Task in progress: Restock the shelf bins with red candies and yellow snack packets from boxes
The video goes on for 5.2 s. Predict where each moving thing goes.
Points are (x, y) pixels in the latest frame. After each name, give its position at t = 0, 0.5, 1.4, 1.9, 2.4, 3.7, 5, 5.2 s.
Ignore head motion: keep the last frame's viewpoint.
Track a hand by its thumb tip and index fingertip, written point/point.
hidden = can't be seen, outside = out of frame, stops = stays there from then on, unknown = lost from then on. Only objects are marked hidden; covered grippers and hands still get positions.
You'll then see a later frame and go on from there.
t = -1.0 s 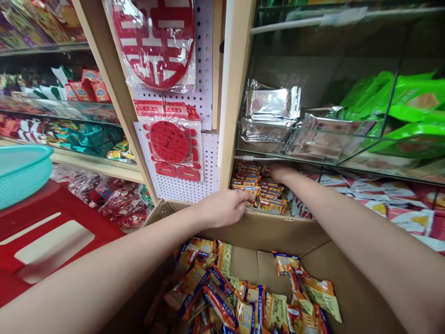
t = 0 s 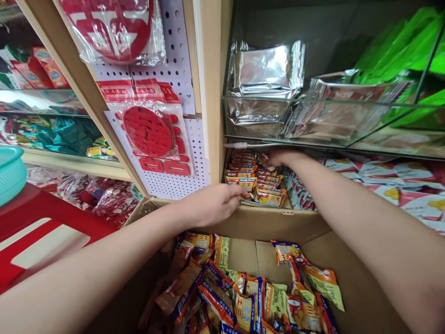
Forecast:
left hand: (242, 199)/(250, 199) (242, 199)/(250, 199) (241, 199)/(250, 200) (244, 203)/(250, 202) (242, 205)/(250, 204) (245, 199)/(252, 198) (268, 188)/(276, 171) (269, 184)/(280, 175)

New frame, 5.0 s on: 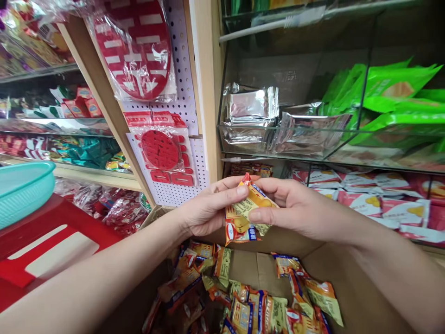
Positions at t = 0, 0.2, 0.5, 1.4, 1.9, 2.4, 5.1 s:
orange and blue snack packet: (256, 202) (258, 205) (265, 189) (235, 170) (243, 180) (259, 204) hidden
orange and blue snack packet: (238, 228) (241, 231) (236, 223) (235, 217) (229, 217) (237, 236) (221, 207)
left hand: (248, 193)/(258, 181) (250, 190)/(260, 184) (248, 187)/(247, 180) (242, 179)/(239, 171) (222, 163)/(252, 183) (239, 178)/(261, 202) (227, 172)/(231, 176)
right hand: (248, 219)/(229, 198) (247, 216)/(241, 196) (256, 192)/(260, 189) (266, 170)/(255, 173) (255, 191)/(257, 187) (255, 203)/(247, 181) (252, 166)/(254, 170)

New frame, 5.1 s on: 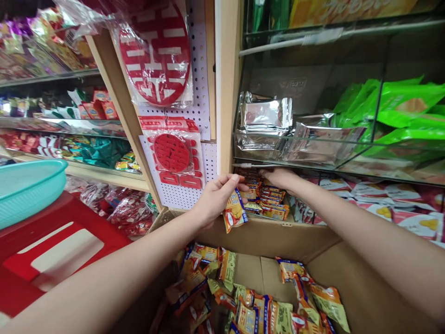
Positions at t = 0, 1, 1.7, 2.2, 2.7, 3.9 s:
orange and blue snack packet: (234, 211) (266, 208) (281, 186) hidden hidden hidden
left hand: (241, 177)/(244, 181) (275, 221)/(268, 201) (256, 211)/(259, 204) (253, 214)/(258, 215) (253, 212)/(257, 217) (253, 216)/(257, 216)
right hand: (261, 171)/(263, 175) (274, 195)/(269, 189) (288, 190)/(283, 172) (274, 183)/(276, 179) unknown

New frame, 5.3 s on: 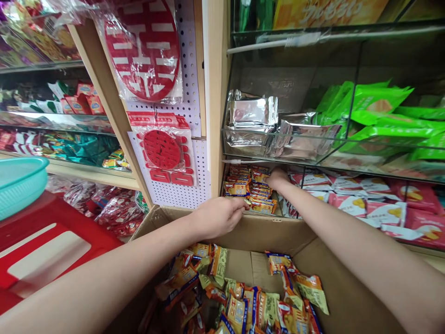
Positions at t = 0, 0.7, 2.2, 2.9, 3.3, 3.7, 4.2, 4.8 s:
orange and blue snack packet: (250, 304) (250, 304) (250, 304) (252, 280) (253, 261) (260, 198) (262, 195) hidden
left hand: (243, 210)/(248, 210) (245, 211)/(246, 213) (240, 209)/(241, 211) (243, 211)/(248, 212) (241, 182)/(249, 190) (254, 195)/(253, 183) (251, 199)/(252, 174) (238, 206)/(247, 206)
right hand: (264, 179)/(271, 174) (261, 179)/(256, 173) (247, 234)/(255, 237) outside/(234, 281) (255, 260)/(246, 240) (267, 181)/(268, 186) (271, 179)/(268, 182) (273, 181)/(269, 173)

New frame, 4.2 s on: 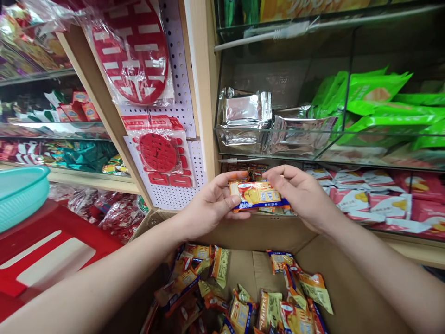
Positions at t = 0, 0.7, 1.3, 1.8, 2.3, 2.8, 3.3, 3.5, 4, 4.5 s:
orange and yellow snack packet: (270, 310) (270, 310) (270, 310) (270, 310) (270, 310) hidden hidden hidden (248, 232) (252, 201)
left hand: (246, 198)/(247, 173) (235, 206)/(245, 205) (235, 206)/(245, 207) (237, 209)/(247, 209) (235, 208)/(244, 207) (235, 207)/(244, 207) (238, 209)/(247, 210) (238, 209)/(247, 209) (254, 212)/(258, 202) (249, 196)/(246, 194)
right hand: (266, 177)/(264, 181) (272, 178)/(267, 171) (253, 181)/(252, 171) (256, 186)/(254, 169) (255, 184)/(254, 167) unknown

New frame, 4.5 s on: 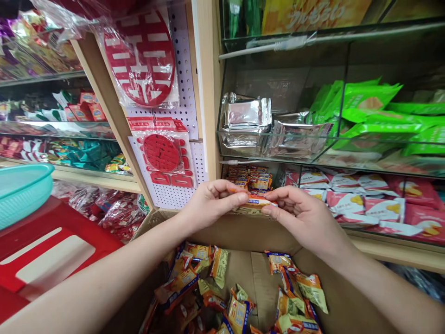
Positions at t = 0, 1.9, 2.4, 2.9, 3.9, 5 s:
orange and blue snack packet: (297, 324) (297, 324) (297, 324) (297, 324) (258, 285) (257, 217)
left hand: (249, 195)/(246, 194) (240, 209)/(244, 211) (241, 209)/(246, 212) (241, 208)/(246, 210) (249, 204)/(252, 198) (264, 227)/(258, 200)
right hand: (265, 207)/(265, 201) (272, 183)/(269, 182) unknown

